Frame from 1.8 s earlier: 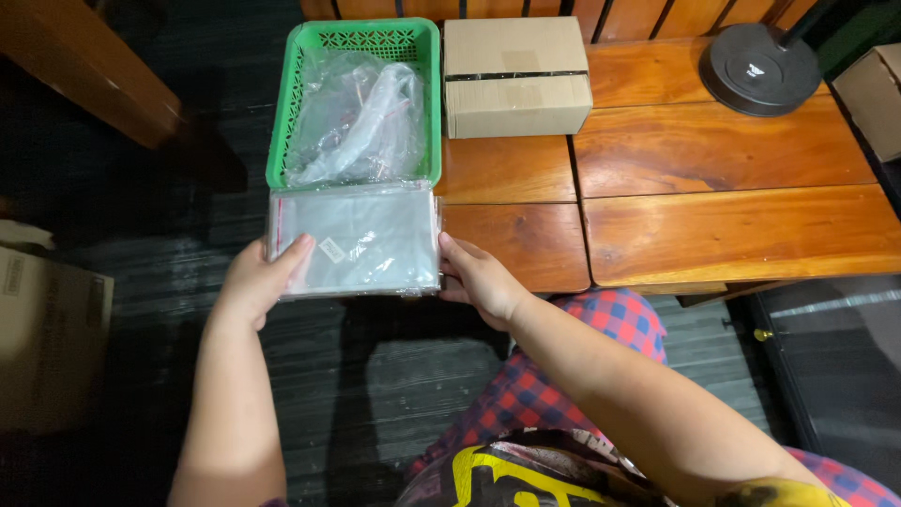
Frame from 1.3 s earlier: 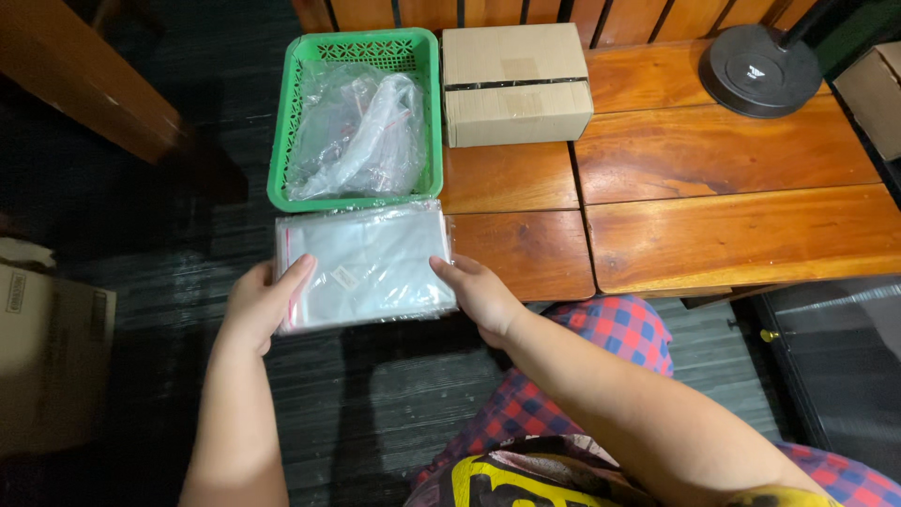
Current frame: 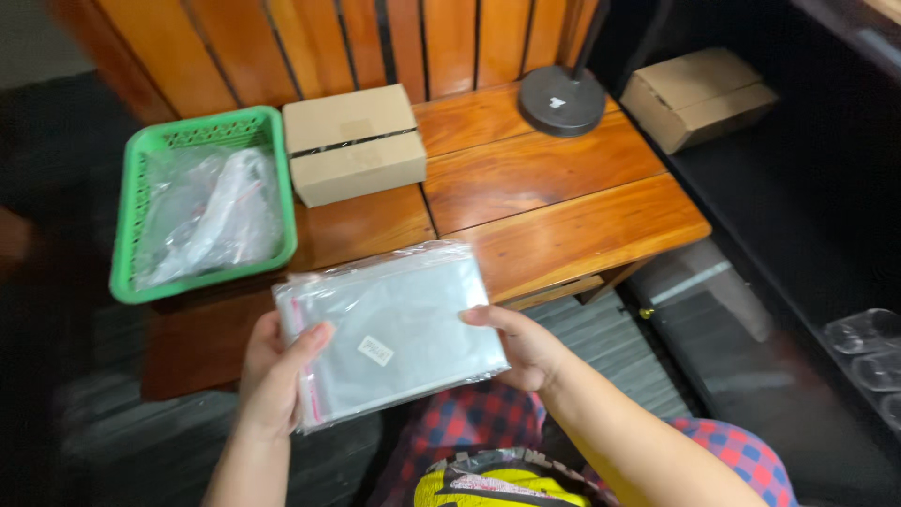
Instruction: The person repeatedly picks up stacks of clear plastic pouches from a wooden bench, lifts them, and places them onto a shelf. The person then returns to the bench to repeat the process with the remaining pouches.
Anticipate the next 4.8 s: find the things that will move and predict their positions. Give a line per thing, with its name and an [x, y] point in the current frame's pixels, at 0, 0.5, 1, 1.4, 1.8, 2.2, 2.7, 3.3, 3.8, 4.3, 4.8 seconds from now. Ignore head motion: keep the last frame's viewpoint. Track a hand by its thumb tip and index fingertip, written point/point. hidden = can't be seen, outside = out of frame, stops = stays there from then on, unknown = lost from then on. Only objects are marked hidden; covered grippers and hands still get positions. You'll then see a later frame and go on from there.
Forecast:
stack of clear plastic pouches: [391, 335] [595, 190] [656, 155] [591, 188] [594, 179] [588, 179] [589, 181] [588, 180] [584, 181] [583, 183] [597, 190]
left hand: [322, 329]/[306, 317] [548, 167]/[502, 150] [610, 140]/[586, 152] [553, 176]/[521, 189] [539, 193]/[508, 158] [540, 218]/[537, 185] [545, 222]/[536, 188] [543, 219]/[535, 187] [535, 217]/[532, 192] [534, 216]/[534, 198] [529, 221]/[529, 208]
right hand: [464, 318]/[439, 321] [646, 197]/[630, 213] [706, 160]/[701, 171] [633, 193]/[637, 209] [628, 209]/[665, 186] [610, 228]/[628, 193] [604, 234]/[625, 196] [610, 228]/[627, 197] [618, 229]/[642, 204] [631, 226]/[639, 208] [635, 228]/[640, 217]

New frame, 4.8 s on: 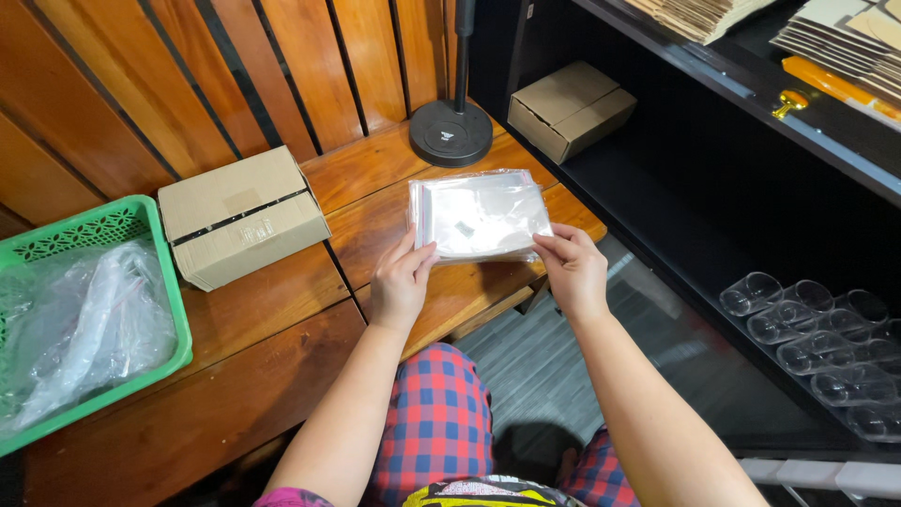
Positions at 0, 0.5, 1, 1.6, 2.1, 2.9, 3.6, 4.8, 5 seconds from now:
clear plastic pouch pack: [480, 215] [479, 216] [512, 205] outside outside outside outside stops
left hand: [437, 257]/[435, 245] [441, 266]/[430, 238] [459, 248]/[450, 226] [875, 49]/outside outside outside/[898, 82] [880, 73]/[886, 34] [452, 261]/[442, 234] [450, 262]/[441, 236]
right hand: [535, 245]/[536, 235] [533, 260]/[539, 240] [580, 243]/[585, 228] outside outside outside outside [536, 254]/[549, 213] [531, 252]/[541, 219]

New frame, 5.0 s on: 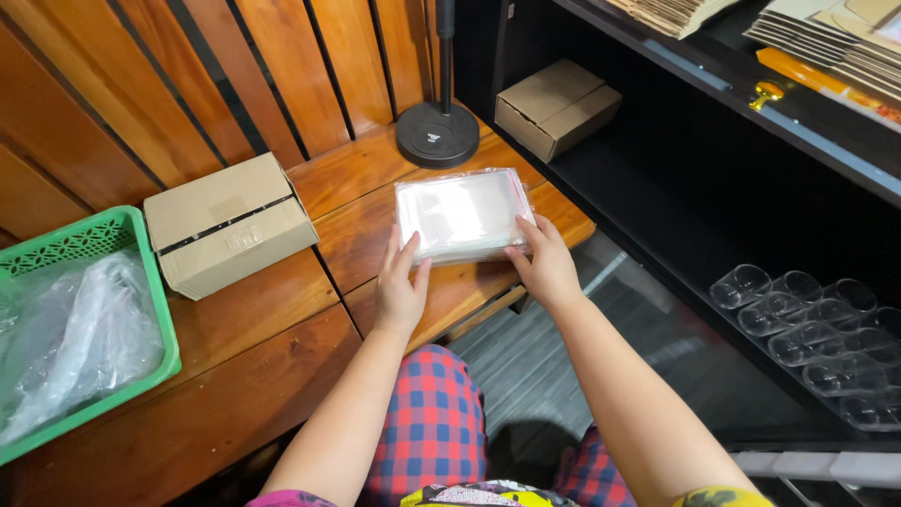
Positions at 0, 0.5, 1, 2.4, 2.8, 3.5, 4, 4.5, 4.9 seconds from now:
clear plastic pouch pack: hidden hidden [459, 214] [461, 216] [467, 217] [662, 136] outside outside outside
left hand: [428, 261]/[418, 235] [421, 259]/[411, 236] [417, 258]/[405, 236] [418, 261]/[412, 250] [421, 255]/[417, 246] [550, 191]/[547, 185] [864, 49]/[892, 35] outside outside
right hand: [508, 248]/[518, 216] [514, 247]/[521, 228] [512, 249]/[517, 232] [517, 248]/[517, 239] [528, 243]/[528, 237] [744, 201]/[755, 201] outside outside outside

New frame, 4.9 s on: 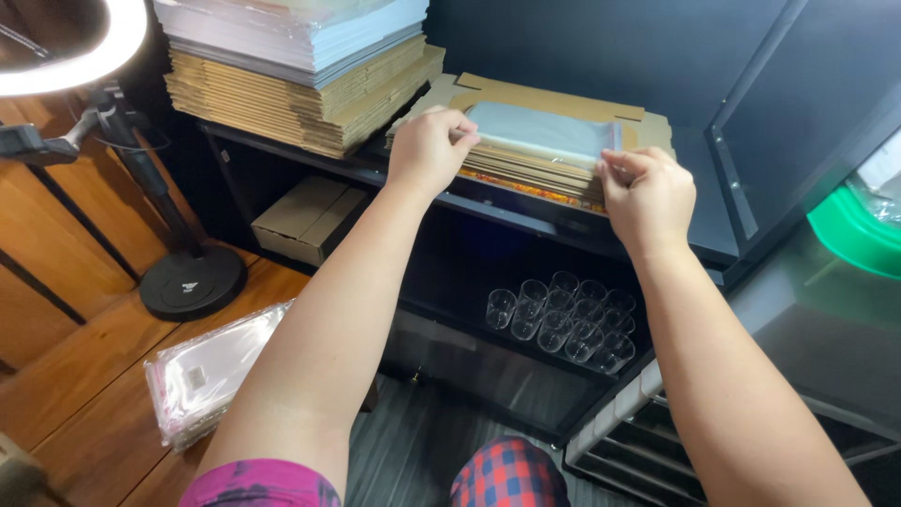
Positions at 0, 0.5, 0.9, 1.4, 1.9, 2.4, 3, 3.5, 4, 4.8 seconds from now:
clear plastic pouch pack: [542, 134] [539, 135] [539, 136] [529, 150] [529, 150] hidden hidden hidden hidden hidden
left hand: [476, 142]/[473, 137] [470, 137]/[470, 133] [464, 143]/[468, 141] [335, 235]/[322, 215] [157, 416]/[148, 407] [210, 422]/[172, 396] stops
right hand: [602, 164]/[606, 154] [603, 173]/[603, 164] [595, 181]/[602, 172] [476, 223]/[475, 210] [322, 341]/[315, 332] [288, 376]/[283, 341] [296, 365]/[289, 343] stops

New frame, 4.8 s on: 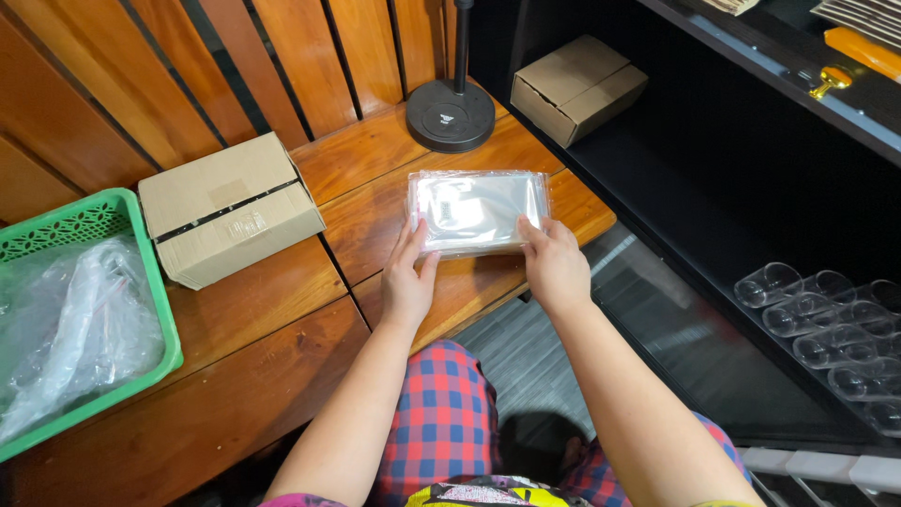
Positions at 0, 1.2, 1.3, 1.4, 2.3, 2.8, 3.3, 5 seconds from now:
clear plastic pouch pack: [479, 208] [481, 202] [484, 198] [491, 193] outside outside outside outside
left hand: [438, 255]/[425, 221] [438, 242]/[422, 211] [442, 241]/[424, 208] [448, 236]/[428, 202] outside outside outside [533, 295]/[532, 298]
right hand: [526, 247]/[523, 223] [535, 227]/[536, 212] [539, 225]/[540, 209] [552, 220]/[552, 203] outside outside outside [567, 341]/[556, 320]

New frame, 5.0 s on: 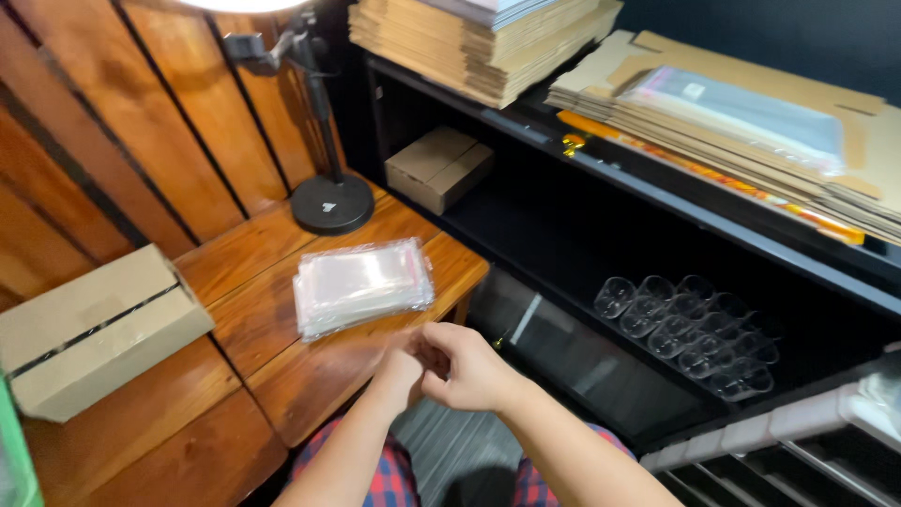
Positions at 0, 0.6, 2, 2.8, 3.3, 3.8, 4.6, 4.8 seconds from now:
clear plastic pouch pack: hidden hidden [372, 279] [375, 285] [374, 291] [372, 274] [708, 84] [779, 61]
left hand: [427, 347]/[426, 349] [399, 361]/[396, 335] [337, 332]/[334, 310] [331, 326]/[318, 313] [323, 326]/[310, 317] [321, 310]/[312, 301] [603, 97]/[594, 77] [669, 63]/[662, 44]
right hand: [432, 377]/[419, 360] [374, 384]/[388, 383] [422, 301]/[416, 291] [420, 284]/[452, 266] [419, 291]/[427, 282] [430, 273]/[442, 245] [789, 124]/[804, 99] [853, 112]/[871, 86]

